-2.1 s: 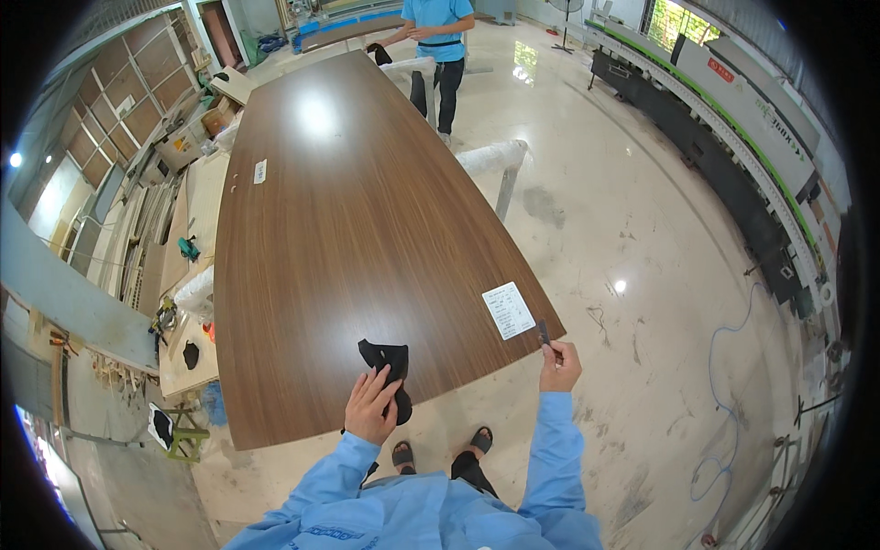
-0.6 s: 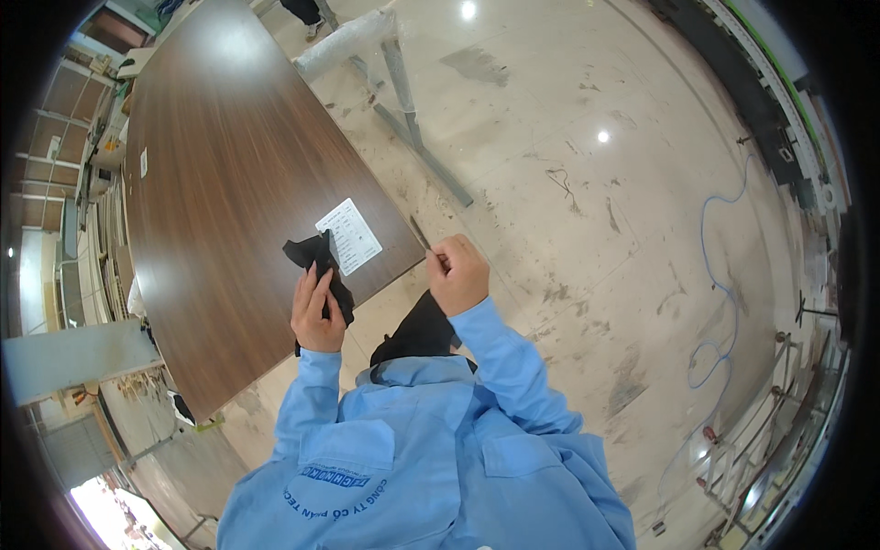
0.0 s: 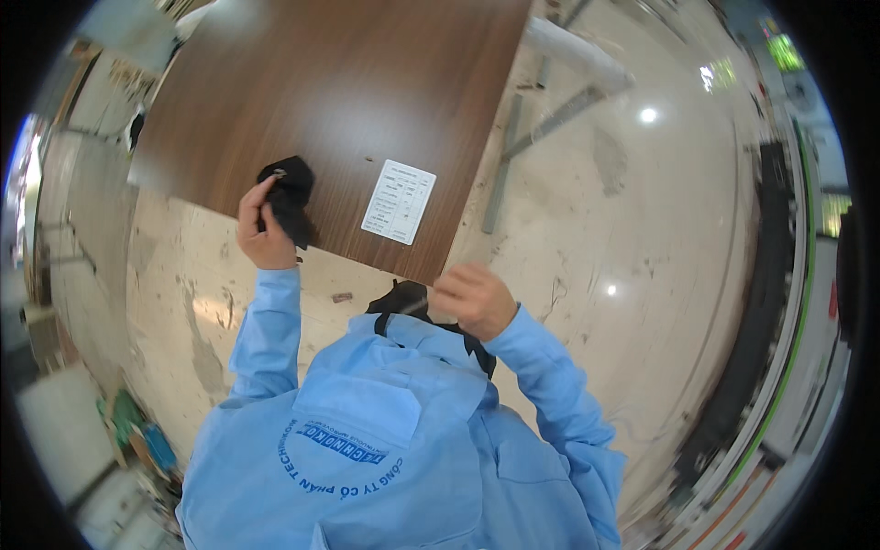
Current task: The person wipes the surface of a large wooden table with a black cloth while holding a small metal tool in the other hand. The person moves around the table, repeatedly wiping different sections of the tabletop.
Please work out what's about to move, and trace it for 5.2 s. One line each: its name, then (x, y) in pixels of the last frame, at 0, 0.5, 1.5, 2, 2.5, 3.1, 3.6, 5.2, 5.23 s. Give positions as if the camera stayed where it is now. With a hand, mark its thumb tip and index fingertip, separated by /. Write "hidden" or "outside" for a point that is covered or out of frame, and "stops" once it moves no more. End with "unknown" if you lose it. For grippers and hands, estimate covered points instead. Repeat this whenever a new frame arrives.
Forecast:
black cloth: (290, 195) (399, 282) outside outside outside outside outside outside outside
small flat metal blade: (417, 305) (578, 288) (682, 76) (688, 55) outside outside outside outside outside
left hand: (264, 208)/(269, 186) (367, 263)/(362, 252) outside outside outside outside outside outside outside
right hand: (446, 297)/(436, 295) (588, 289)/(593, 281) (655, 215)/(650, 229) (687, 58)/(688, 59) outside outside outside outside outside

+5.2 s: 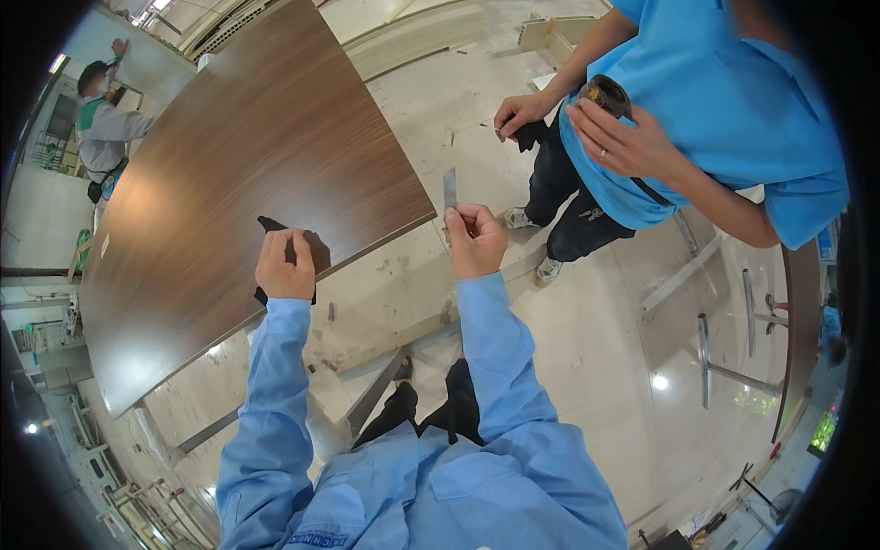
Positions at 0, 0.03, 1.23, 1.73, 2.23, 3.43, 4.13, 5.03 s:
black cloth: (286, 250) (286, 244) (285, 242) (286, 241) (287, 241) (286, 241) (286, 240) (421, 311)
small flat metal blade: (450, 195) (450, 192) (444, 200) (444, 187) (446, 191) (454, 199) (444, 189) (479, 273)
left hand: (297, 230)/(298, 233) (297, 229)/(297, 231) (299, 225)/(299, 228) (299, 225)/(299, 228) (300, 224)/(298, 228) (301, 224)/(299, 228) (302, 224)/(299, 228) (443, 256)/(447, 248)
right hand: (444, 212)/(447, 209) (445, 210)/(448, 207) (434, 215)/(436, 216) (444, 207)/(447, 204) (449, 206)/(452, 205) (447, 215)/(448, 216) (445, 205)/(445, 204) (476, 282)/(477, 281)

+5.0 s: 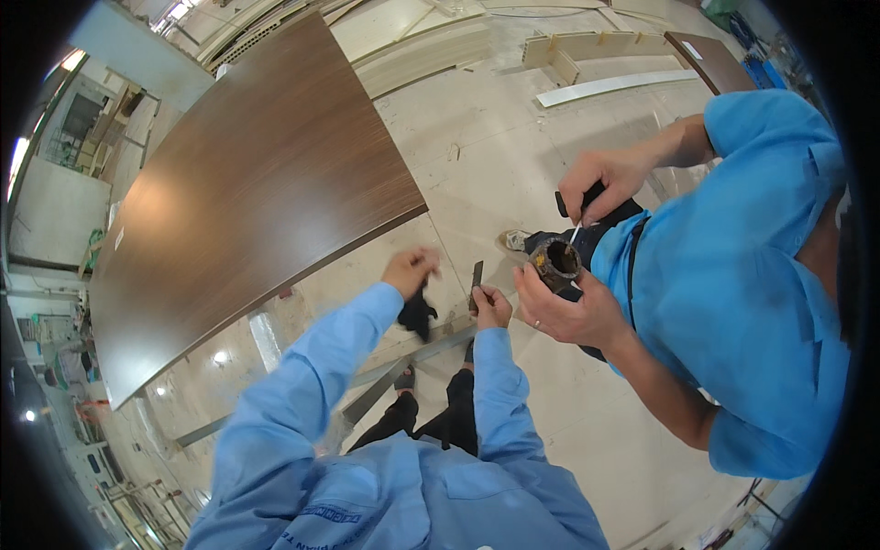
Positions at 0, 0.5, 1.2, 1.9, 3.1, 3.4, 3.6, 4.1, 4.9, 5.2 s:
black cloth: (417, 311) (435, 310) (231, 326) (245, 339) (229, 350) (239, 340) (236, 340) (235, 341) (230, 340) (222, 344)
small flat metal blade: (476, 279) (500, 331) (494, 331) (301, 303) (298, 282) (297, 314) (294, 335) (291, 338) (385, 224) (286, 293)
left hand: (438, 258)/(443, 251) (441, 253)/(447, 279) (237, 313)/(226, 309) (261, 321)/(248, 291) (242, 308)/(233, 310) (239, 312)/(228, 312) (240, 320)/(227, 319) (239, 320)/(228, 311) (235, 322)/(218, 316) (222, 325)/(208, 323)
right hand: (473, 288)/(474, 288) (499, 337)/(500, 338) (494, 340)/(502, 330) (309, 319)/(315, 315) (301, 294)/(304, 287) (299, 331)/(304, 321) (297, 353)/(297, 343) (294, 357)/(293, 347) (386, 239)/(388, 230) (297, 295)/(291, 288)

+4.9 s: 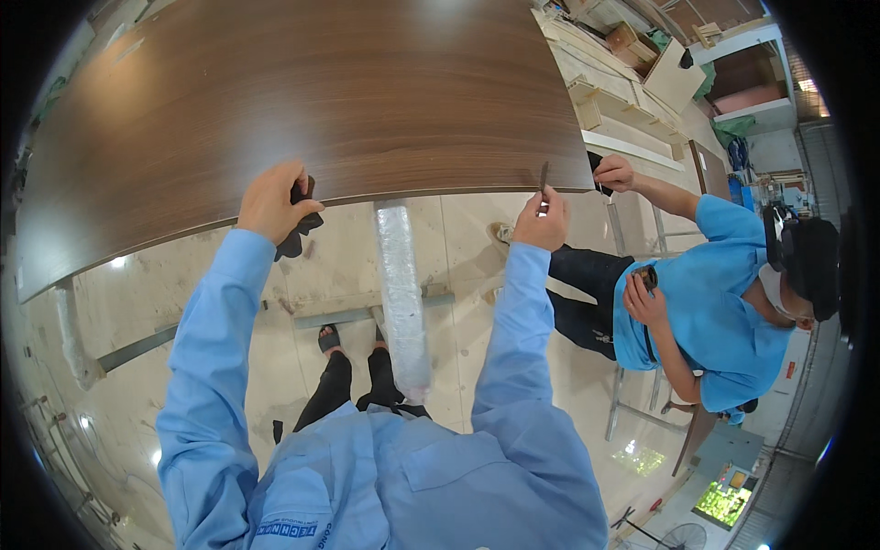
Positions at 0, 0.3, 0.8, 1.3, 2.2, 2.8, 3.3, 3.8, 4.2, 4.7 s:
black cloth: (297, 228) (272, 231) (214, 237) (134, 259) (72, 281) (72, 274) (76, 280) stops
small flat metal blade: (543, 183) (425, 196) (397, 185) (311, 194) (261, 224) (365, 186) (347, 201) (398, 189) (317, 202) (232, 219)
left hand: (315, 206)/(295, 188) (283, 204)/(265, 194) (223, 214)/(206, 210) (136, 229)/(126, 229) (67, 246)/(65, 252) (62, 237)/(63, 245) (62, 242)/(64, 249) (61, 245)/(61, 253) stops
right hand: (536, 194)/(543, 189) (438, 204)/(439, 194) (410, 205)/(407, 194) (310, 203)/(311, 190) (277, 229)/(280, 220) (360, 201)/(379, 179) (361, 209)/(375, 199) (391, 196)/(398, 193) (314, 210)/(316, 212) (230, 226)/(227, 230)

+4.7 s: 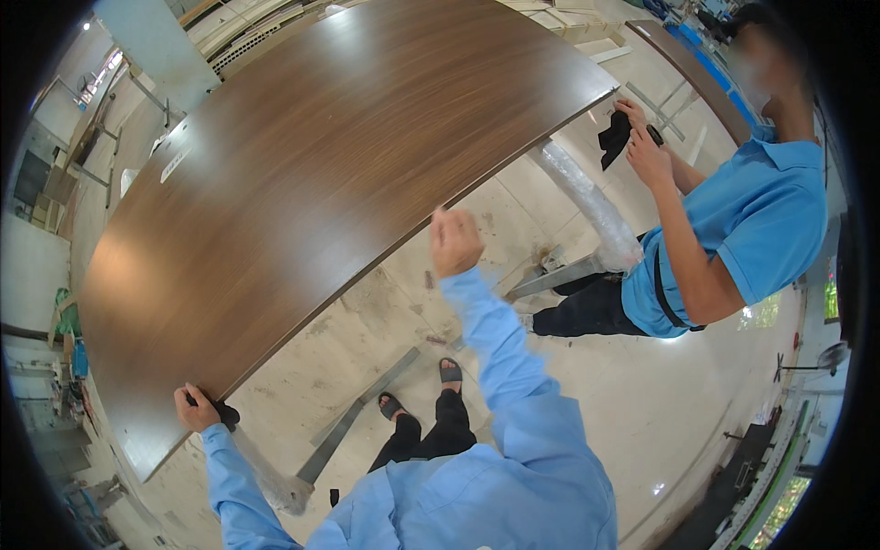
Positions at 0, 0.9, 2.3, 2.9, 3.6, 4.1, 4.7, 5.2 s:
black cloth: (223, 414) (259, 347) (192, 451) (192, 460) (158, 483) (178, 456) (158, 462) (122, 401)
small flat metal blade: (439, 209) (389, 393) (340, 293) (320, 419) (218, 492) (201, 489) (184, 485) (169, 484)
left hand: (187, 383)/(191, 394) (305, 303)/(304, 284) (175, 444)/(163, 428) (166, 443)/(154, 430) (146, 457)/(149, 448) (145, 428)/(162, 425) (156, 452)/(165, 455) (112, 367)/(109, 362)
right hand: (437, 217)/(438, 220) (392, 405)/(397, 401) (343, 298)/(335, 291) (324, 426)/(322, 416) (216, 493)/(217, 488) outside (182, 490)/(187, 486) (167, 485)/(172, 488)

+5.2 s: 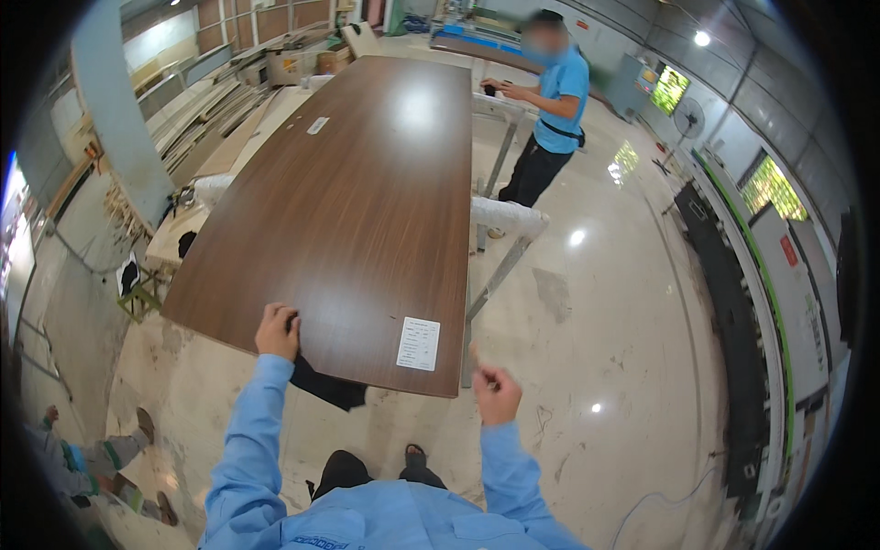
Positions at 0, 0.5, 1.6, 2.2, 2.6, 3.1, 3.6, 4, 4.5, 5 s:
black cloth: (322, 381) (237, 357) (231, 357) (233, 355) (233, 356) (235, 358) (235, 361) (235, 364) (232, 361) (209, 350)
small flat metal blade: (478, 360) (472, 400) (404, 395) (399, 395) (347, 379) (458, 395) (491, 399) (509, 403) (370, 385) (387, 391)
left hand: (300, 315)/(295, 307) (223, 309)/(225, 306) (218, 306)/(220, 303) (218, 304)/(220, 301) (217, 303)/(219, 300) (218, 305)/(219, 302) (216, 305)/(218, 302) (216, 305)/(217, 302) (213, 307)/(215, 303) (204, 302)/(205, 298)
right hand: (479, 366)/(485, 362) (468, 400)/(473, 395) (393, 396)/(396, 396) (412, 404)/(412, 401) (375, 396)/(377, 392) (444, 405)/(447, 400) (472, 408)/(479, 405) (491, 407)/(495, 407) (377, 391)/(379, 391) (378, 390)/(381, 387)

